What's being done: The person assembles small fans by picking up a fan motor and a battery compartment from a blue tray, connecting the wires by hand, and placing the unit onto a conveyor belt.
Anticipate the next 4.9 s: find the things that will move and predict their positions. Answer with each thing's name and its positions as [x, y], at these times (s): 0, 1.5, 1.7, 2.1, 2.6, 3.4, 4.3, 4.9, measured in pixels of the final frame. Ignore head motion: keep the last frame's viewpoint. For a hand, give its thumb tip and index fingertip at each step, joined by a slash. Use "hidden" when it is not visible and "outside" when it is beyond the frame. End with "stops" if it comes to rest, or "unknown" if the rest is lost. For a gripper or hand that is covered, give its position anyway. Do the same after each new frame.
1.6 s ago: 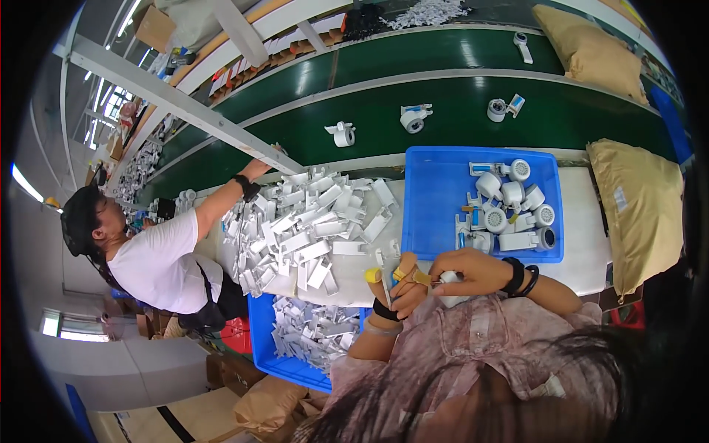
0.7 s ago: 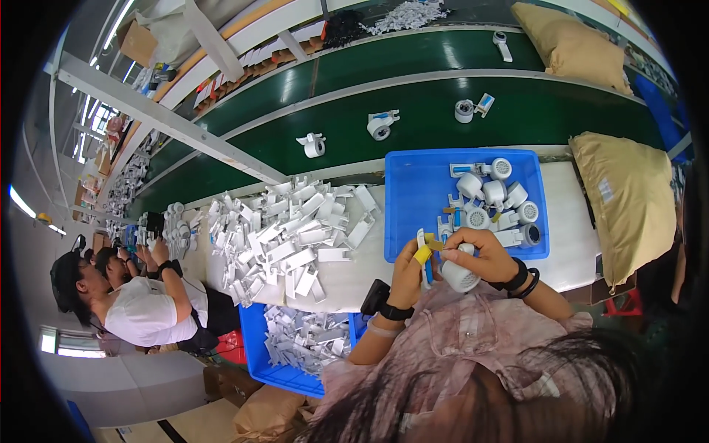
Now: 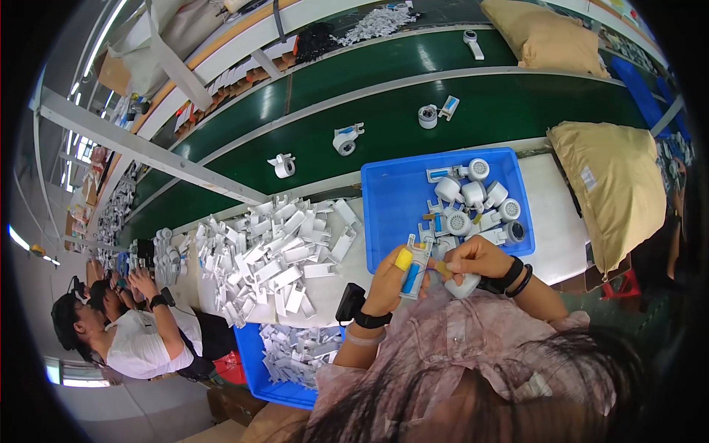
white mini fan with battery compartment: [439, 275] [451, 245] [453, 244] [452, 245] [448, 242] [444, 237] [455, 238] [461, 220]
left hand: [405, 251]/[422, 246] [435, 266]/[442, 249] [436, 266]/[443, 250] [437, 269]/[443, 251] [439, 264]/[442, 250] [434, 260]/[438, 255] [428, 268]/[428, 258] [428, 263]/[427, 254]
right hand: [452, 266]/[452, 275] [454, 261]/[455, 256] [453, 263]/[455, 257] [453, 261]/[455, 257] [453, 259]/[454, 255] [450, 257]/[453, 234] [444, 255]/[450, 226] [446, 250]/[452, 221]

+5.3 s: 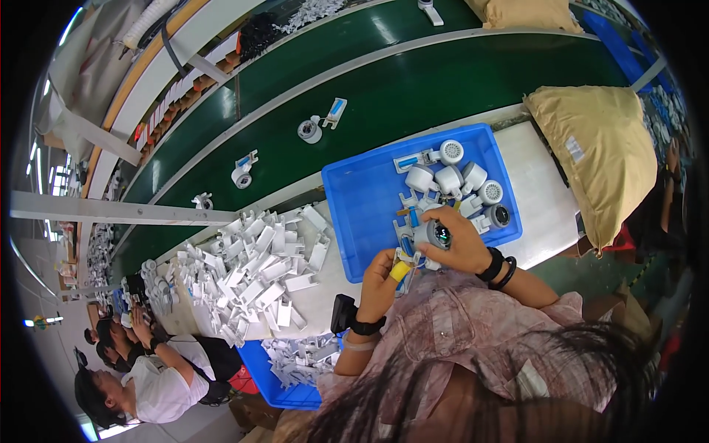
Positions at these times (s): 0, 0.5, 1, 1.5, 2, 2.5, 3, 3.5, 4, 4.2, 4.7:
white mini fan with battery compartment: [424, 241] [415, 205] [410, 103] [345, 103] stops
white mini fan with battery compartment: hidden hidden [427, 248] [427, 248] [407, 231] [422, 243] [420, 249] [424, 254] stops
left hand: [405, 264]/[406, 254] [403, 245]/[405, 239] [395, 240]/[387, 229] [413, 247]/[398, 234] [404, 242]/[391, 231] [403, 244]/[408, 235] [413, 271]/[420, 248] [422, 271]/[425, 251] stops
right hand: [423, 249]/[426, 218] [424, 232]/[426, 204] [431, 107]/[425, 110] [423, 142]/[418, 140] [418, 245]/[420, 237] [436, 243]/[435, 233] [437, 261]/[438, 257] stops

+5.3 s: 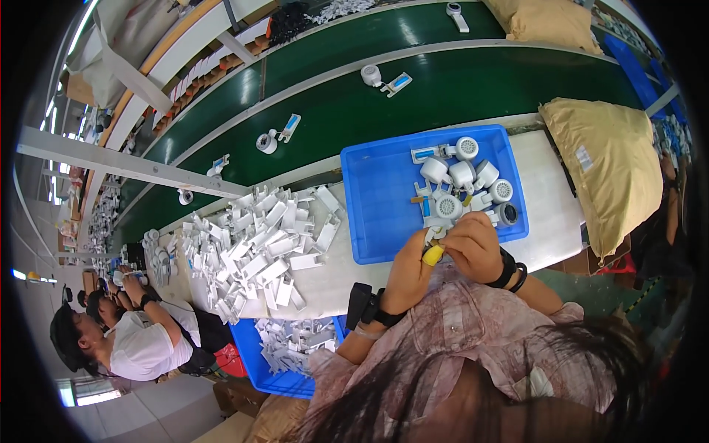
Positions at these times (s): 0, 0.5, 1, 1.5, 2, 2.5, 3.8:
white mini fan with battery compartment: [436, 234] [434, 232] [438, 227] [443, 225] [442, 224] [442, 218] [443, 201]
left hand: [432, 248]/[436, 233] [430, 244]/[432, 240] [423, 243]/[420, 231] [421, 249]/[418, 236] [420, 250]/[418, 237] [417, 243]/[417, 232] [419, 234]/[420, 227]
right hand: [443, 249]/[445, 241] [442, 242]/[444, 241] [442, 230]/[441, 215] [443, 234]/[447, 210] [442, 233]/[446, 211] [443, 230]/[447, 207] [444, 222]/[448, 203]

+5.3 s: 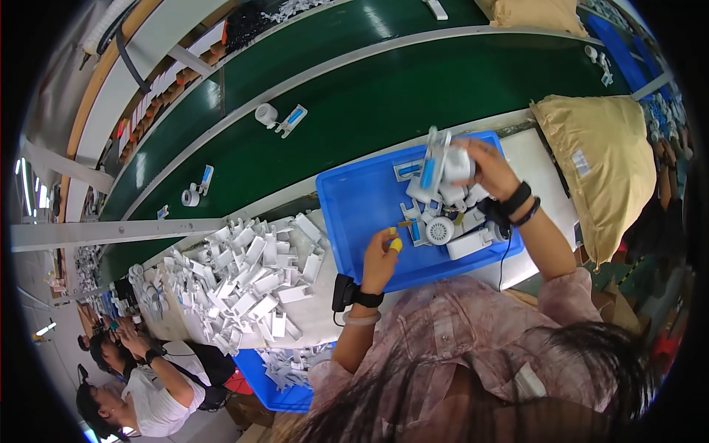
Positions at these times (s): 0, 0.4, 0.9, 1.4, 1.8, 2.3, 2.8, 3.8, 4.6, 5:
white mini fan with battery compartment: [448, 163] [381, 213] stops
white mini fan with battery compartment: [433, 230] [433, 230] [416, 230] [416, 269] [423, 288] [420, 287] [420, 292] [428, 298] stops
left hand: [396, 243]/[392, 231] [411, 241]/[396, 226] [415, 239]/[405, 221] [404, 253]/[405, 239] [400, 269]/[389, 236] [404, 276]/[417, 259] [402, 265]/[412, 253] [420, 291]/[426, 267] [422, 286]/[424, 269] [418, 284]/[424, 272]
right hand: [459, 155]/[447, 154] [442, 127]/[436, 124] [422, 235]/[416, 222] [424, 259]/[426, 254] [435, 275]/[440, 272] [440, 264]/[446, 259] [436, 270]/[433, 261] [440, 283]/[439, 283] stops

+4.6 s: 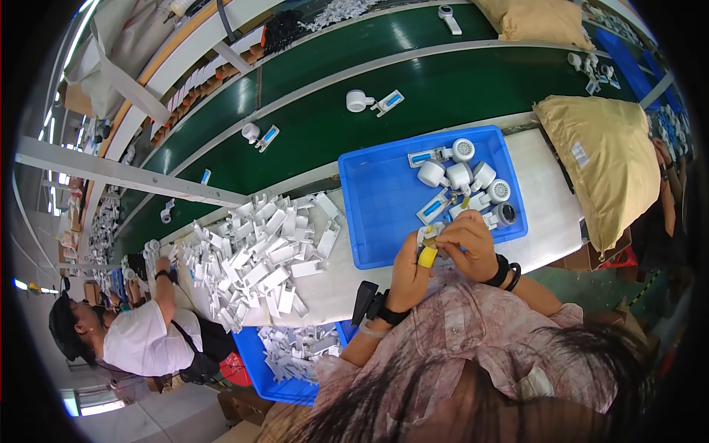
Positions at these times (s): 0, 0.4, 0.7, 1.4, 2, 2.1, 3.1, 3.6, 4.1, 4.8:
white mini fan with battery compartment: [431, 236] [431, 236] [435, 237] [438, 235] [437, 238] [437, 238] [432, 230] [419, 242] stops
left hand: [429, 247]/[432, 233] [425, 246]/[432, 236] [425, 245]/[431, 236] [423, 249]/[422, 237] [421, 250]/[421, 240] [421, 249]/[421, 240] [407, 241]/[390, 221] [385, 234]/[401, 225] [381, 238]/[389, 225] [384, 238]/[393, 226]
right hand: [443, 244]/[442, 240] [442, 245]/[440, 240] [446, 236]/[444, 225] [443, 236]/[442, 217] [442, 239]/[440, 221] [442, 239]/[440, 221] [440, 222]/[433, 218] [437, 249]/[432, 247] [436, 251]/[429, 248] [435, 255]/[429, 253]

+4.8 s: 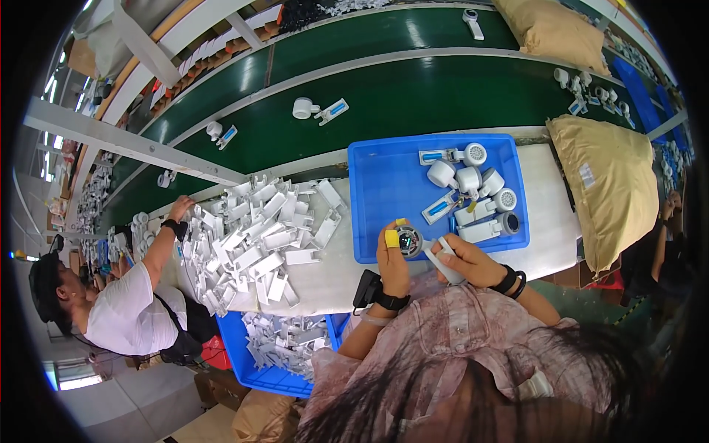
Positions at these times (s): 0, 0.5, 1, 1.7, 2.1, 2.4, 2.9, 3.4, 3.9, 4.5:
white mini fan with battery compartment: [422, 245] [422, 244] [422, 242] [421, 237] [422, 236] [421, 236] [421, 235] [430, 197] [415, 93] [404, 89]
left hand: [390, 233]/[399, 222] [391, 233]/[401, 222] [393, 233]/[401, 221] [395, 230]/[402, 218] [394, 226]/[403, 216] [394, 225]/[403, 217] [393, 224]/[404, 217] [381, 219]/[391, 210] [422, 229]/[422, 218] [440, 218]/[438, 207]
right hand: [443, 257]/[436, 254] [444, 256]/[435, 254] [443, 255]/[434, 252] [441, 250]/[433, 248] [441, 248]/[432, 245] [440, 248]/[432, 245] [441, 247]/[434, 246] [441, 193]/[431, 177] [417, 101]/[420, 84] [453, 213]/[449, 190]

